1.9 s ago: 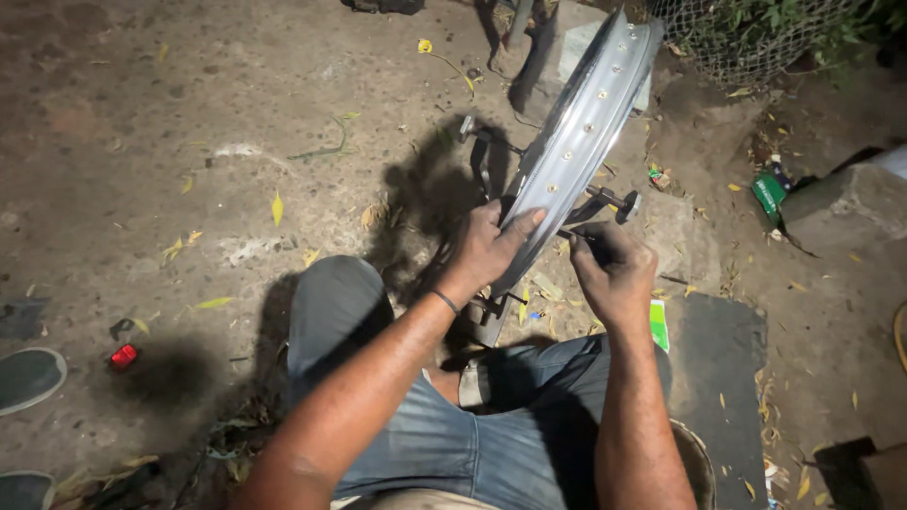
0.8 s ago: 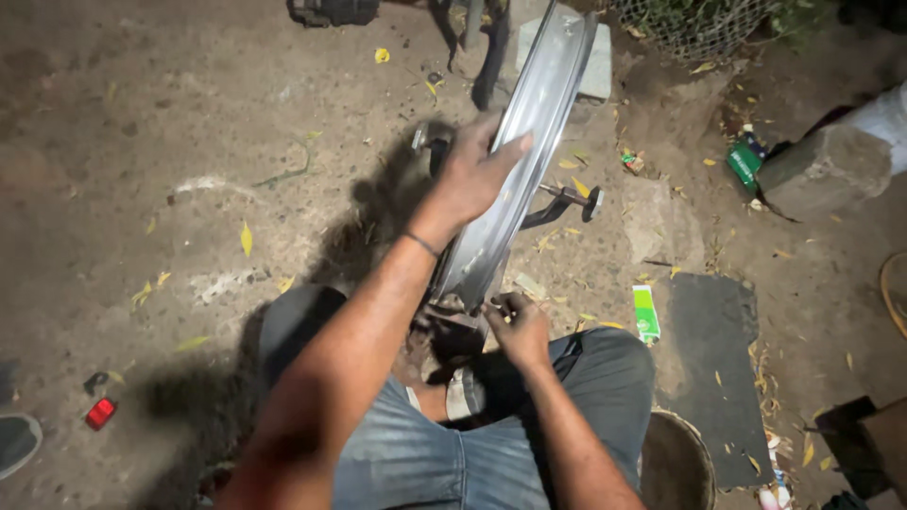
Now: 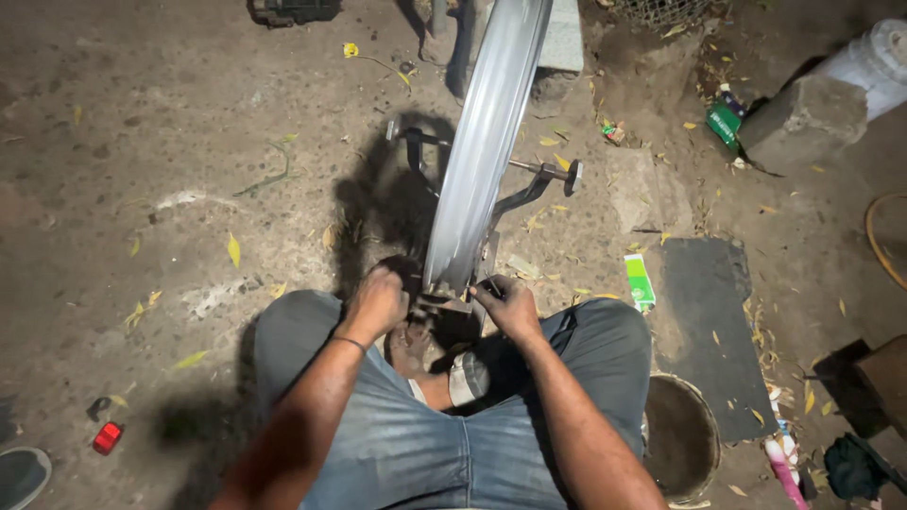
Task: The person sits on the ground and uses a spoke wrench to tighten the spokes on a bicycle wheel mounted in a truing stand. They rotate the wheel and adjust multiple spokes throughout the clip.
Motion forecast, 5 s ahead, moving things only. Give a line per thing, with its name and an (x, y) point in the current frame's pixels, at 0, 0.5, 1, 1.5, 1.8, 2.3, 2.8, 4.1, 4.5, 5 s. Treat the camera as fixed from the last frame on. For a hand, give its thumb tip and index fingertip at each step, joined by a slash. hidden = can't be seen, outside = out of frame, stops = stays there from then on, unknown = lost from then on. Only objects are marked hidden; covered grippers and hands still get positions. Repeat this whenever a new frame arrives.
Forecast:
silver spoked wheel: (486, 130) (485, 131) (480, 137) (434, 226) (428, 218) (436, 218) (433, 213) (457, 129) (483, 132) (465, 157)
small metal spoke wrench: (492, 289) (490, 288) (490, 291) (486, 270) (483, 266) (484, 264) (485, 264) (490, 248) (495, 246) hidden
left hand: (405, 293)/(398, 289) (406, 282)/(413, 275) (403, 287)/(412, 279) (393, 284)/(379, 269) (397, 278)/(377, 267) (422, 277)/(392, 281) (422, 272)/(407, 280) (427, 257)/(421, 257) (442, 242)/(434, 234) (440, 236)/(444, 235)
right hand: (475, 290)/(483, 289) (472, 290)/(480, 289) (476, 291)/(481, 288) (475, 278)/(484, 276) (470, 273)/(481, 272) (472, 271)/(483, 270) (473, 271)/(484, 269) (481, 252)/(494, 240) (473, 242)/(474, 231) (495, 145)/(493, 159)

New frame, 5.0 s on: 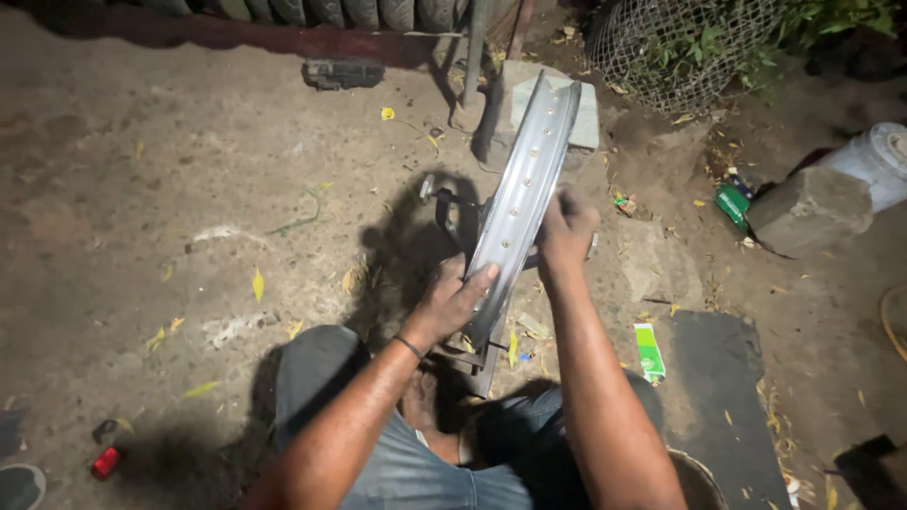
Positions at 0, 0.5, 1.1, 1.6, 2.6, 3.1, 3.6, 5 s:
silver spoked wheel: (522, 201) (525, 194) (515, 201) (509, 210) (510, 202) (515, 192) (502, 210) (526, 187)
small metal spoke wrench: hidden hidden hidden (534, 292) hidden hidden (539, 258) hidden
left hand: (493, 269)/(493, 270) (499, 260)/(497, 260) (498, 255)/(498, 253) (491, 276)/(487, 266) (494, 264)/(487, 263) (494, 255)/(491, 248) (493, 244)/(490, 224) (498, 247)/(494, 248)
right hand: (545, 194)/(541, 207) (514, 296)/(508, 315) (531, 284)/(531, 291) (521, 289)/(524, 280) (502, 292)/(496, 297) (507, 276)/(516, 280) (531, 264)/(535, 266) (538, 189)/(533, 195)

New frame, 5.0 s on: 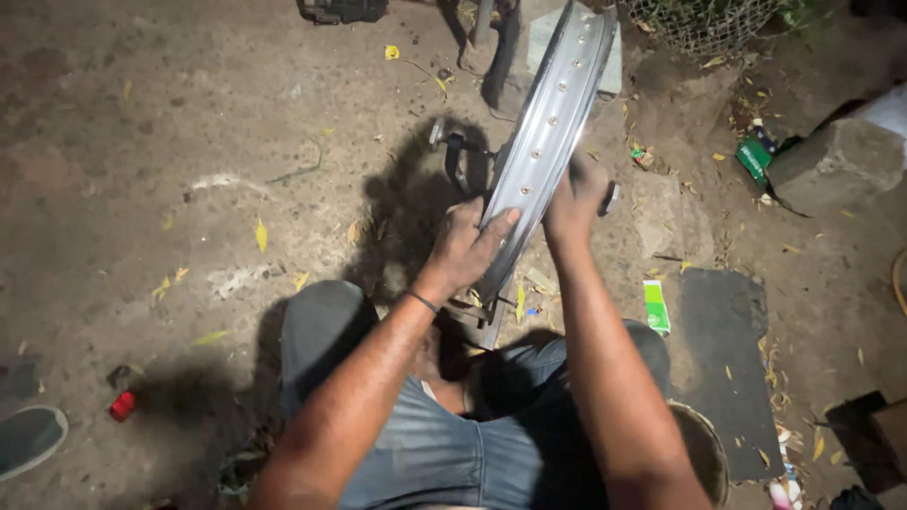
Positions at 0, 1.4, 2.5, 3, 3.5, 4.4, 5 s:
silver spoked wheel: (544, 149) (533, 144) (522, 181) (522, 168) (533, 151) (537, 148) (532, 156)
small metal spoke wrench: hidden (547, 222) hidden (541, 228) (533, 244) (521, 272) (538, 239)
left hand: (512, 213)/(505, 214) (504, 222)/(500, 213) (512, 199)/(504, 200) (504, 222)/(492, 218) (502, 221)/(490, 232) (515, 209)/(498, 216) (503, 225)/(503, 212)
right hand: (555, 151)/(548, 158) (537, 235)/(539, 220) (516, 229)/(509, 240) (531, 231)/(536, 232) (550, 162)/(540, 159) (520, 260)/(508, 260) (521, 244)/(526, 235)

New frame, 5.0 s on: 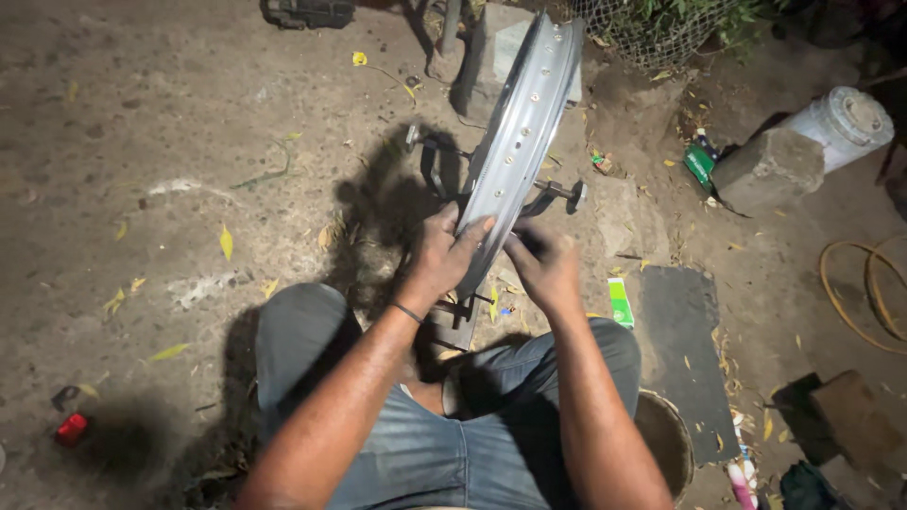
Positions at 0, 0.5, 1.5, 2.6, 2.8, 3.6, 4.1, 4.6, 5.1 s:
silver spoked wheel: (517, 153) (519, 153) (518, 144) (517, 155) (504, 178) (522, 151) (520, 149) (527, 155) (517, 160)
small metal spoke wrench: (522, 235) (527, 227) (534, 212) (538, 207) (539, 206) (532, 216) (537, 214) stops
left hand: (488, 220)/(489, 208) (490, 223)/(486, 211) (490, 218)/(482, 212) (500, 193)/(488, 195) (500, 192)/(492, 180) (493, 219)/(485, 217) (495, 219)/(501, 212) (501, 207)/(488, 213) (505, 205)/(508, 208)
right hand: (505, 239)/(510, 230) (513, 230)/(517, 213) (525, 220)/(537, 211) (515, 216)/(521, 220) (532, 209)/(533, 221) (521, 219)/(529, 221) (537, 167)/(530, 160) (537, 218)/(533, 238) (503, 260)/(493, 273)

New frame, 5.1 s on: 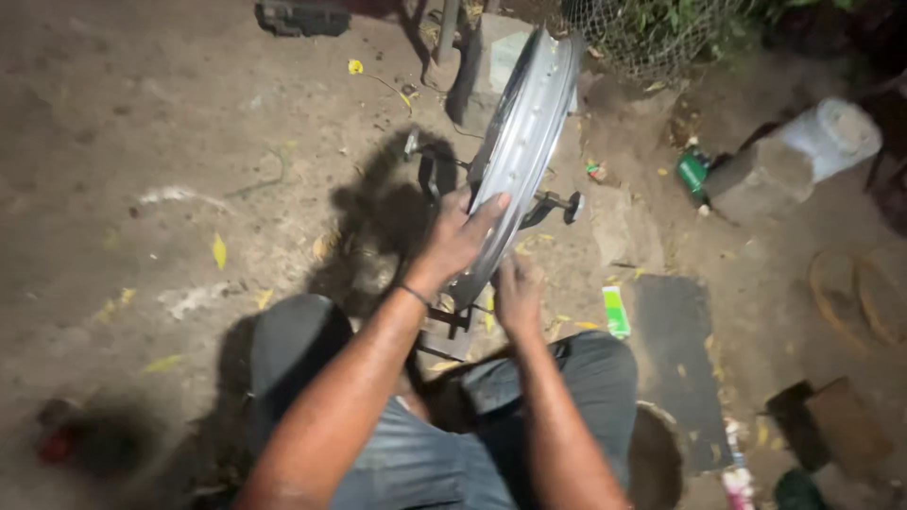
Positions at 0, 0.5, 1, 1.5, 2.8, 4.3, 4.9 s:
silver spoked wheel: (516, 163) (503, 166) (519, 147) (512, 161) (515, 151) (534, 149) (536, 148)
left hand: (504, 208)/(507, 211) (490, 209)/(486, 196) (490, 213)/(486, 191) (496, 217)/(492, 206) (494, 215)/(488, 203) (535, 180)/(516, 178) (523, 244)/(507, 157)
right hand: (502, 263)/(492, 276) (543, 234)/(534, 235) (524, 222)/(526, 215) (535, 218)/(539, 209) (506, 236)/(499, 250) (543, 191)/(559, 180) (551, 194)/(560, 182)

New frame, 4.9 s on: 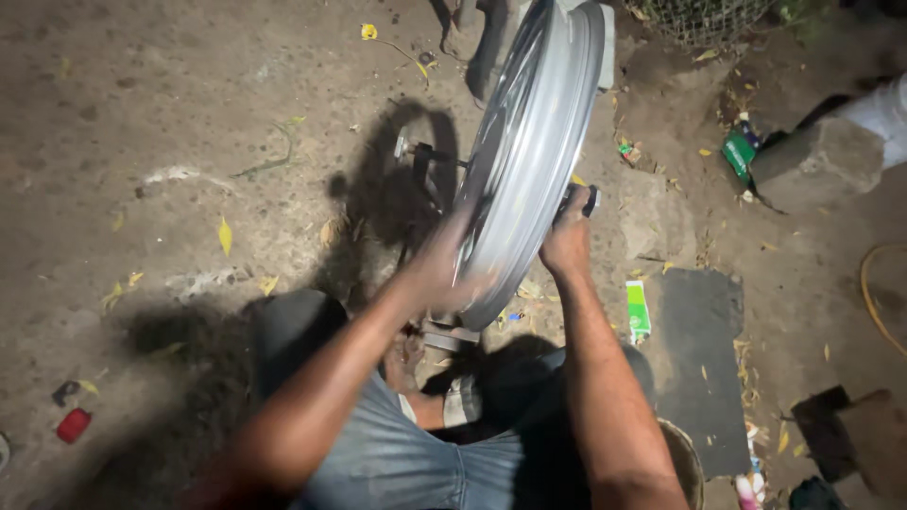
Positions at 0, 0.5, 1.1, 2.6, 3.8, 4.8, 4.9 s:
silver spoked wheel: (524, 159) (478, 222) (465, 239) (454, 240) (466, 243) (487, 252) (488, 253)
small metal spoke wrench: hidden (551, 218) (485, 288) stops
left hand: (507, 262)/(492, 167) (383, 288)/(383, 261) (383, 280)/(386, 267) (437, 295)/(423, 297) (445, 283)/(441, 273) (456, 234)/(445, 231) (459, 233)/(451, 227)
right hand: (553, 200)/(564, 187) (544, 228)/(570, 204) (478, 300)/(488, 286) (475, 298)/(481, 287) stops

